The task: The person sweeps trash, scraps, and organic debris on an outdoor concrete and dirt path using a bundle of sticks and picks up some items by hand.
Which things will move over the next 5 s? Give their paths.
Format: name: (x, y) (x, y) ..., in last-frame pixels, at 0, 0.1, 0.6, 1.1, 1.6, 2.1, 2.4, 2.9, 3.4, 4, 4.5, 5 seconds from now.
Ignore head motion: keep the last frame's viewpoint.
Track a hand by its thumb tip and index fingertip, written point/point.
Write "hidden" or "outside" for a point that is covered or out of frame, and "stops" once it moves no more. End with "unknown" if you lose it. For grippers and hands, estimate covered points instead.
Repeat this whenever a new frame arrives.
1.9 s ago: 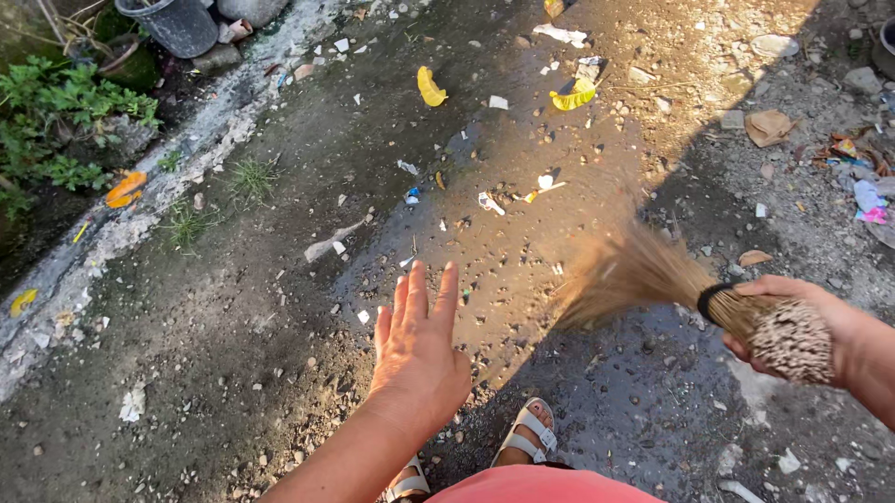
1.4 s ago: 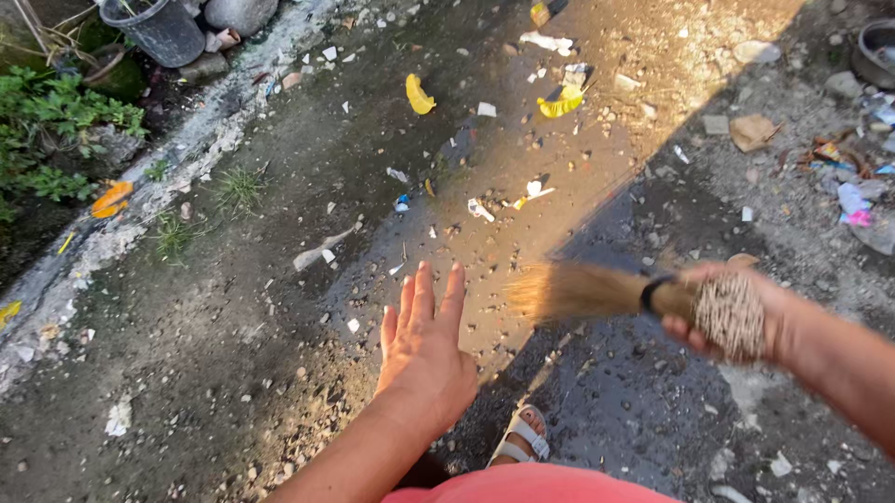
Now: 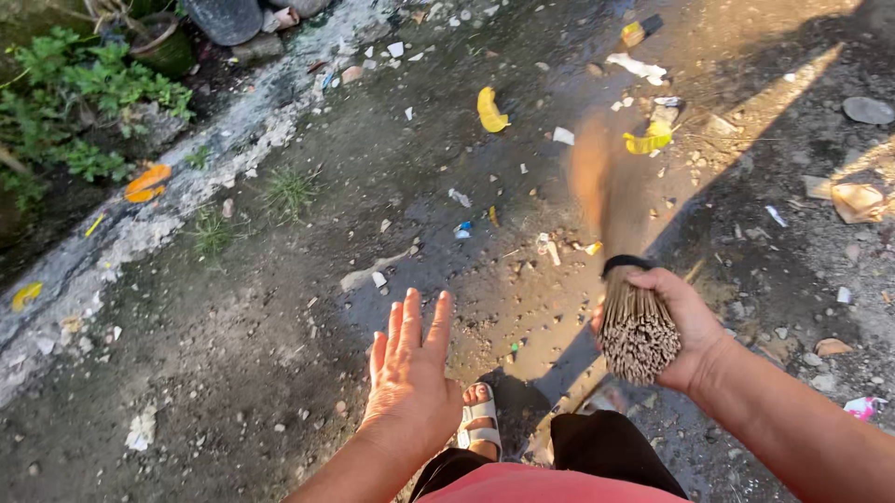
stick broom: (625, 265) (590, 280) (762, 233) (796, 206) (831, 189) (872, 127) (761, 132) (619, 114) (654, 93) (569, 92) (638, 97) (665, 106)
left hand: (446, 385)/(440, 292) (465, 377)/(453, 283) (577, 309)/(571, 225) (699, 241)/(698, 162) (709, 256)/(699, 176) (699, 249)/(685, 168) (666, 217)/(652, 143) (532, 177)/(523, 110) (544, 149)/(537, 82) (525, 139)/(520, 67) (531, 115)/(532, 51) (525, 124)/(531, 61)
right hand: (632, 278)/(607, 287) (617, 282)/(588, 300) (786, 237)/(755, 253) (858, 187)/(809, 215) (865, 200)/(809, 219) (860, 138)/(832, 146) (804, 131)/(751, 160) (651, 98)/(633, 116) (690, 82)/(655, 106) (565, 102)/(552, 115) (614, 112)/(605, 134) (695, 93)/(681, 114)

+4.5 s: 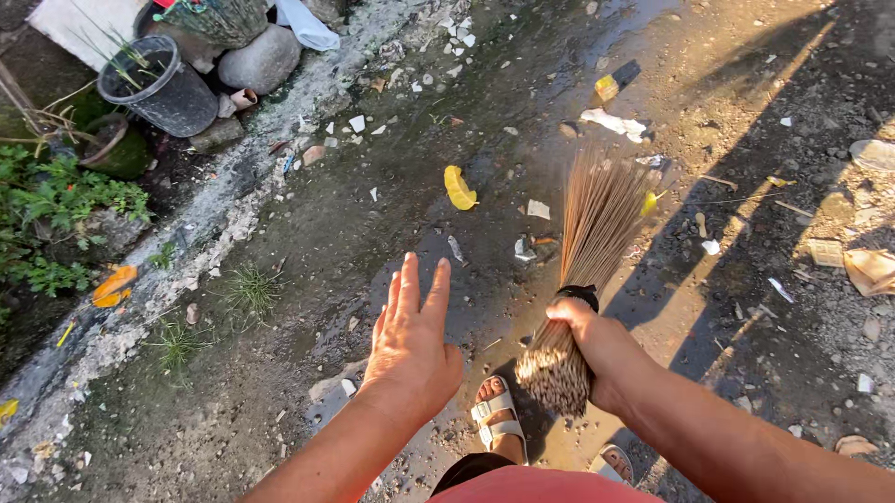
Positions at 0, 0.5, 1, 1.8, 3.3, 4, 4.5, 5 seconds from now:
stick broom: (580, 282) (624, 255) (600, 273) (535, 314) (611, 257) (837, 258) outside outside
large veined yellow leaf: (647, 204) (647, 204) (769, 180) stops
left hand: (440, 349)/(439, 260) (436, 354)/(441, 266) (480, 312)/(487, 224) (445, 340)/(445, 255) (467, 333)/(474, 250) (674, 329)/(673, 239) (760, 316)/(754, 225) (799, 318)/(789, 225)
right hand: (552, 306)/(547, 320) (657, 247)/(645, 262) (643, 279)/(606, 298) (582, 323)/(563, 351) (642, 263)/(617, 272) (874, 277)/(828, 288) outside outside

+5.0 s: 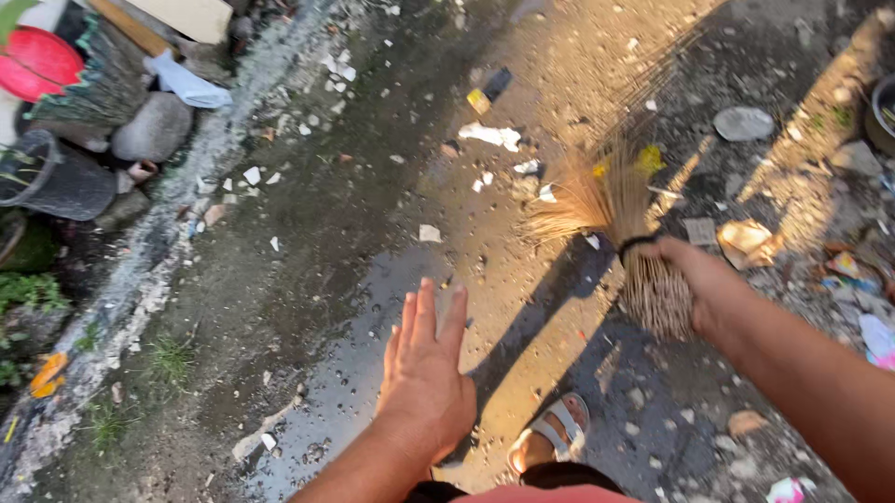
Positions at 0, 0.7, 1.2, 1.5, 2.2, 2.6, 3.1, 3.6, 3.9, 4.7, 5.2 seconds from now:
stick broom: (632, 240) (700, 196) (743, 250) (764, 312) outside (816, 308) (861, 375) outside outside outside outside
crumpled brown paper: (747, 243) (747, 243) (747, 243) (747, 243) (747, 243) (747, 243) (747, 243) (747, 243) (747, 243) (747, 243) outside
left hand: (455, 378)/(454, 285) (474, 385)/(471, 292) (529, 361)/(543, 264) (583, 348)/(620, 262) (704, 271)/(802, 234) (720, 216)/(816, 180) (726, 187)/(807, 146) outside outside outside outside
right hand: (646, 250)/(629, 261) (701, 219)/(692, 230) (797, 235)/(759, 262) (775, 374)/(742, 384) outside (811, 348)/(757, 355) (878, 365)/(827, 365) outside outside outside outside

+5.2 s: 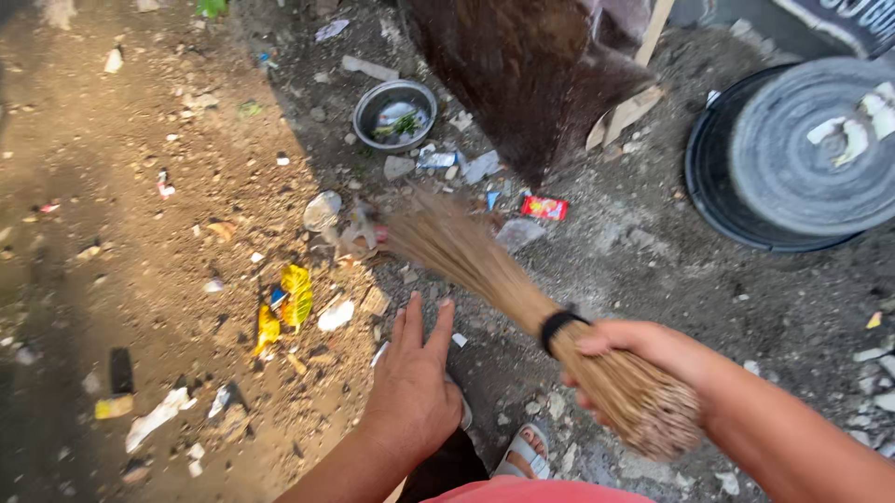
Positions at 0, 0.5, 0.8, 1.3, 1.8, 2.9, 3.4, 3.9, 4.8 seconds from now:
stick broom: (545, 317) (524, 232) (456, 219) (468, 177) (471, 131) (417, 206) (457, 180) (355, 210) (413, 200)
red snack wrapper: (544, 208) (508, 196) (289, 178) (219, 173) stops
pink round lid: (380, 235) hidden hidden hidden hidden hidden (341, 213) stops
crumpled brown paper: (352, 235) (379, 188) (379, 188) (379, 188) (379, 188) (379, 188) (236, 174) (254, 198) (254, 198)
blue wrapper: hidden (402, 181) (292, 184) (319, 185) (319, 185) (319, 185) (279, 235) (266, 261) (266, 261)
left hand: (444, 384)/(443, 294) (363, 296)/(361, 224) (343, 258)/(338, 191) (336, 238)/(323, 172) (377, 228)/(347, 167) (334, 251)/(315, 185) (310, 271)/(286, 208) (326, 281)/(286, 223) (321, 256)/(308, 195)
right hand: (586, 341)/(576, 357) (522, 233)/(524, 264) (488, 221)/(488, 250) (488, 166)/(497, 192) (475, 139)/(492, 159) (398, 191)/(397, 213) (486, 178)/(494, 210) (363, 200)/(363, 231) (412, 213)/(411, 238)

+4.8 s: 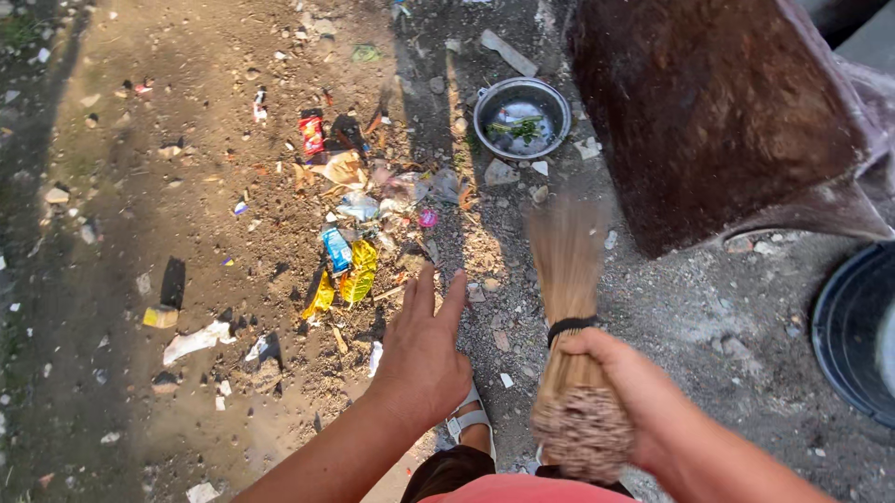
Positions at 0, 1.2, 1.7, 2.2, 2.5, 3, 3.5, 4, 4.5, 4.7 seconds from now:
stick broom: (572, 321) (464, 147) (452, 36) (540, 260) (413, 94) (517, 192) (455, 82) (412, 45) (535, 233) (450, 252)
crumpled brown paper: (343, 169) (343, 169) (343, 169) (343, 169) (332, 164) (270, 1) (274, 18) stops
clear round plastic lid: (408, 188) (408, 188) (408, 188) (408, 188) (408, 188) (408, 188) (408, 188) (387, 154) (380, 136) (380, 136)
left hand: (451, 355)/(454, 273) (382, 319)/(340, 249) (477, 215)/(396, 176) (535, 308)/(439, 296) (555, 332)/(453, 325) (508, 290)/(408, 273) (512, 291)/(411, 282) (513, 292)/(414, 283) (510, 288)/(413, 276) (517, 303)/(414, 300)
right hand: (569, 342)/(553, 363) (477, 157)/(472, 173) (473, 29)/(464, 66) (512, 234)/(538, 249) (414, 62)/(430, 91) (511, 142)/(539, 179) (477, 72)/(485, 90) (430, 48)/(447, 61) (510, 203)/(535, 224) (430, 223)/(448, 235)

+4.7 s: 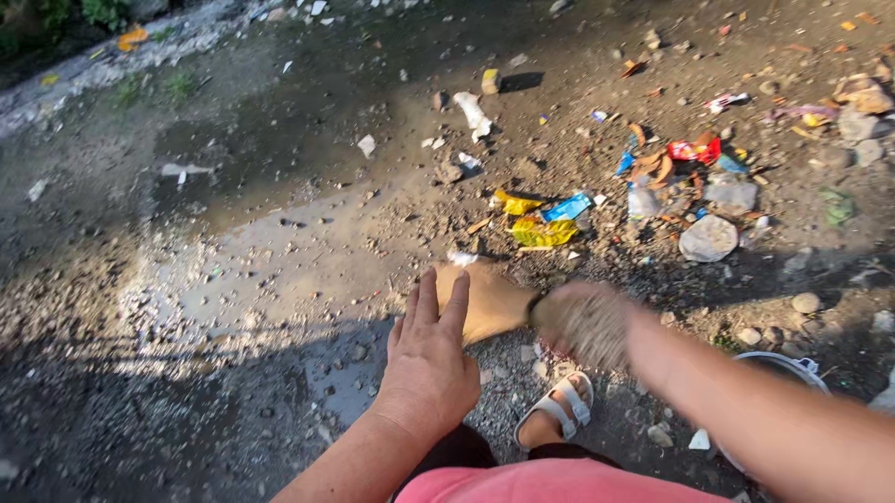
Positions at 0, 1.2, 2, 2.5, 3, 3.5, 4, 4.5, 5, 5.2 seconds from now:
stick broom: (531, 310) (492, 175) (502, 156) (462, 115) (509, 27) (526, 14) outside outside outside outside
left hand: (459, 364)/(457, 270) (355, 220)/(358, 154) (344, 188)/(346, 125) (336, 166)/(337, 101) (376, 74)/(374, 17) (386, 30)/outside outside outside outside outside
right hand: (559, 289)/(548, 307) (497, 187)/(483, 204) (525, 141)/(508, 168) (482, 113)/(464, 134) (502, 45)/(488, 67) outside outside outside outside outside

